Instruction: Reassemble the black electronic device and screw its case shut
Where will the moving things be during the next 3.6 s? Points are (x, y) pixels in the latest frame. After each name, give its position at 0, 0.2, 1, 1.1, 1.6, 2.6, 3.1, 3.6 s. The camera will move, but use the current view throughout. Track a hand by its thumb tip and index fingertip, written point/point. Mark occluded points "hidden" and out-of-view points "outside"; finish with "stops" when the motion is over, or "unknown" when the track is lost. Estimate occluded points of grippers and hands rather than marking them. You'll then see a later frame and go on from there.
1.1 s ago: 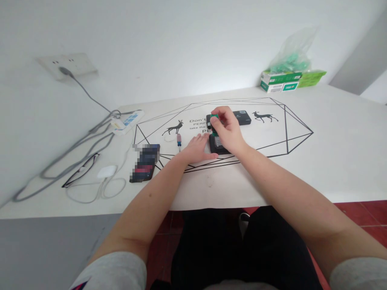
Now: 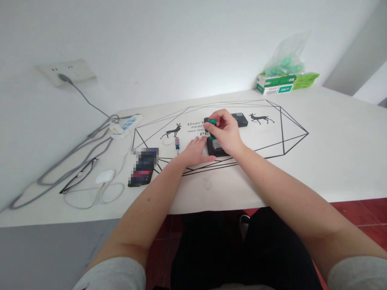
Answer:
right hand: (205, 125)/(211, 120) (208, 123)/(211, 121) (209, 121)/(207, 119) (211, 119)/(207, 119) (210, 121)/(209, 118) (210, 121)/(206, 119) (215, 116)/(210, 119) (211, 119)/(208, 119)

